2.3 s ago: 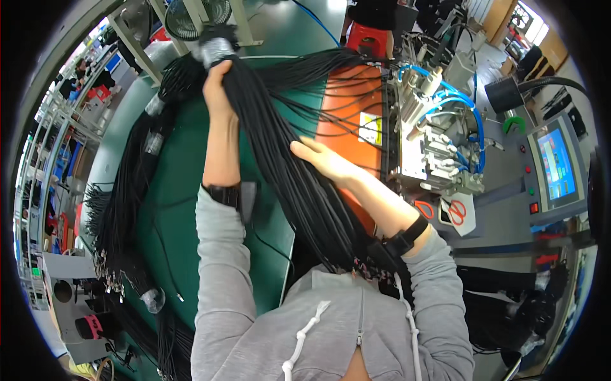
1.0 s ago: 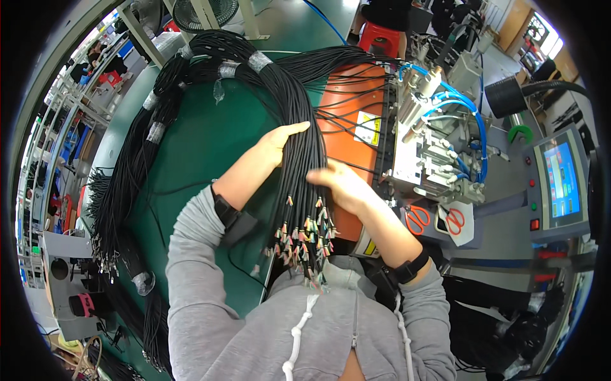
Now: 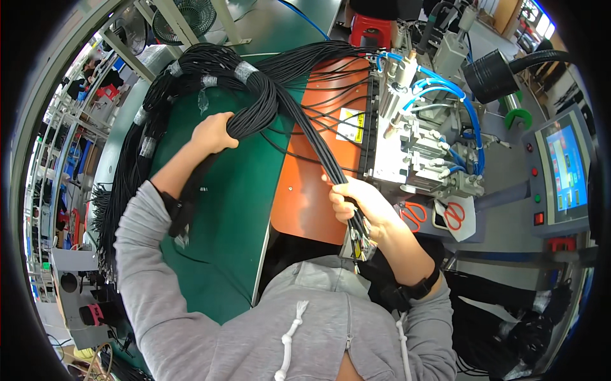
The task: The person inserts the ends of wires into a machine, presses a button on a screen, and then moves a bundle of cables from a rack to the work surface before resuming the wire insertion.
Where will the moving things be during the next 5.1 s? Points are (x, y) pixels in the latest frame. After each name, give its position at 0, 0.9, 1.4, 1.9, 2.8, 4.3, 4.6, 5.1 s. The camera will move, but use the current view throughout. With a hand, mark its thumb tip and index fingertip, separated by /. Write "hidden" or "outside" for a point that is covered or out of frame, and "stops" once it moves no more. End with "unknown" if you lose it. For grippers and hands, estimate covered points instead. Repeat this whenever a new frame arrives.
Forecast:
large taped black cable bundle: (263, 100) (263, 114) stops
small bunch of black cables with colored wire ends: (329, 167) (327, 163) (334, 168) (329, 175) (318, 188) (326, 171) (326, 173) (325, 178)
left hand: (236, 142)/(233, 121) (358, 207)/(369, 202) (373, 210)/(383, 195) (369, 215)/(373, 207) (361, 217)/(378, 207) (370, 211)/(380, 200) (371, 210)/(374, 201) (364, 216)/(376, 205)
right hand: (335, 184)/(326, 178) (381, 228)/(385, 215) (379, 211)/(393, 207) (381, 209)/(392, 208) (385, 213)/(387, 213) (383, 214)/(397, 209) (378, 209)/(386, 205) (383, 218)/(391, 217)

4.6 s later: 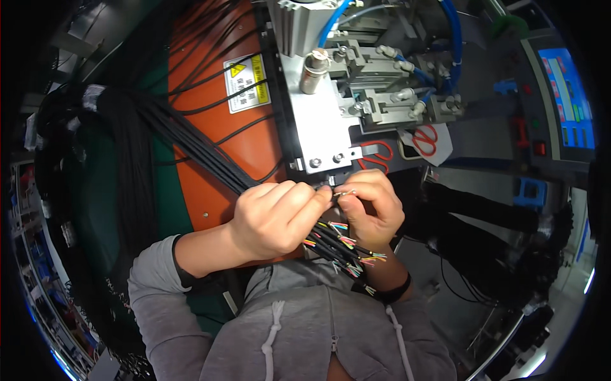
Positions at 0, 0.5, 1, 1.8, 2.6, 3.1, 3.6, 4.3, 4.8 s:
left hand: (322, 202)/(321, 191) (315, 211)/(326, 193) (314, 207)/(331, 185) (310, 206)/(317, 191) (303, 199)/(308, 187) (325, 212)/(337, 193) (323, 204)/(323, 191) (314, 210)/(330, 192) (319, 207)/(339, 200)
right hand: (331, 196)/(342, 187) (343, 199)/(354, 194) (341, 180)/(346, 183) (339, 181)/(345, 182) (337, 177)/(342, 173) (335, 211)/(344, 199) (330, 203)/(341, 188) (346, 186)/(352, 186) (348, 194)/(349, 192)

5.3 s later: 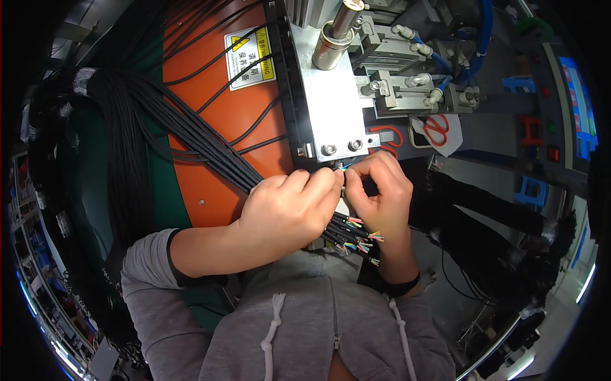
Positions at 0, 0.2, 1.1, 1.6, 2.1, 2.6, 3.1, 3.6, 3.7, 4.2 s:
small bunch of black cables with colored wire ends: (241, 175) (242, 172) (239, 178) (234, 163) (230, 164) (229, 168) (231, 171) (236, 169) (235, 170) (238, 174)
left hand: (317, 194)/(332, 173) (318, 199)/(334, 174) (316, 186)/(339, 168) (315, 182)/(326, 169) (311, 188)/(313, 185) (333, 210)/(337, 190) (325, 204)/(326, 190) (325, 207)/(332, 190) (325, 205)/(334, 189) (325, 211)/(335, 182)
right hand: (349, 171)/(354, 170) (352, 169)/(357, 168) (347, 168)/(354, 171) (343, 164)/(348, 158) (362, 218)/(370, 203) (347, 199)/(357, 185) (342, 187)/(356, 185) (349, 193)/(361, 184) (348, 189)/(362, 184) (355, 184)/(367, 183)

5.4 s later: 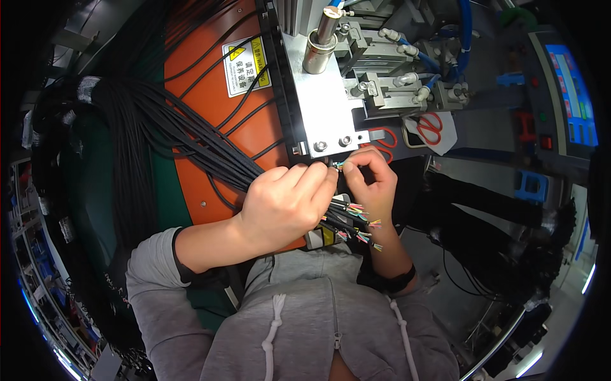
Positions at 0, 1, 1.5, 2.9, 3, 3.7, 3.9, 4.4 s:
small bunch of black cables with colored wire ends: (241, 173) (238, 175) (239, 174) (234, 166) stops
left hand: (317, 187)/(330, 169) (312, 188)/(325, 169) (313, 190)/(325, 169) (329, 189)/(329, 176) (330, 189)/(329, 177) (326, 191)/(325, 178) (326, 189)/(324, 179) (327, 196)/(330, 182)
right hand: (342, 164)/(347, 164) (340, 167)/(347, 164) (340, 165)/(345, 165) (346, 188)/(344, 182) (348, 185)/(344, 181) (333, 189)/(340, 177) (334, 185)/(342, 176) (340, 192)/(343, 183)

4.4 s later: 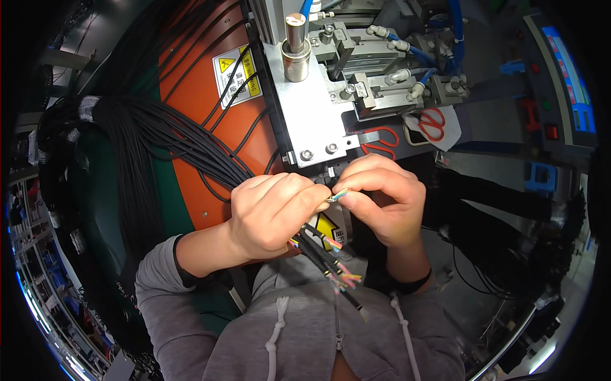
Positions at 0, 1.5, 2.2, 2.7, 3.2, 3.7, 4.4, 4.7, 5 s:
small bunch of black cables with colored wire ends: (231, 173) (240, 184) (229, 176) (224, 177) (222, 177) (231, 183) (256, 184) (238, 188) (230, 186)
left hand: (322, 202)/(323, 189) (314, 196)/(319, 184) (305, 192)/(322, 173) (292, 193)/(319, 171) (290, 191)/(320, 172) (299, 198)/(322, 173) (309, 200)/(319, 173) (302, 206)/(308, 181) (293, 193)/(301, 180)
right hand: (335, 198)/(338, 188) (341, 171)/(348, 172) (334, 168)/(341, 163) (326, 167)/(333, 165) (360, 154)/(350, 156) (345, 167)/(344, 161) (353, 168)/(356, 165) (354, 159)/(358, 157) (523, 99)/(555, 105)

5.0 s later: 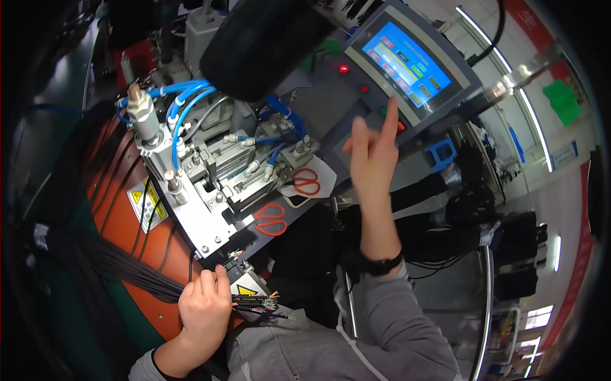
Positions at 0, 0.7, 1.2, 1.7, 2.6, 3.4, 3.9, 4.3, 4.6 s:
large taped black cable bundle: (84, 265) (84, 265) (84, 265) (84, 265) (84, 265) (72, 244) (75, 228) (87, 238) (87, 238)
small bunch of black cables with colored wire ends: (170, 290) (167, 289) (166, 288) (158, 284) (148, 277) (168, 300) (170, 289) (152, 268) (159, 275)
left hand: (216, 280)/(217, 269) (215, 277)/(215, 271) (215, 280)/(216, 270) (214, 287)/(215, 271) (216, 304)/(205, 267) (39, 203)/(33, 233) (51, 184)/(36, 203) (199, 309)/(205, 281) (224, 290)/(229, 275)
right hand: (352, 127)/(387, 107) (355, 73)/(402, 63) (324, 111)/(346, 78) (324, 116)/(337, 90) (222, 322)/(205, 318) (224, 334)/(211, 330) (215, 327)/(203, 322) (219, 322)/(204, 313) (244, 292)/(241, 275)

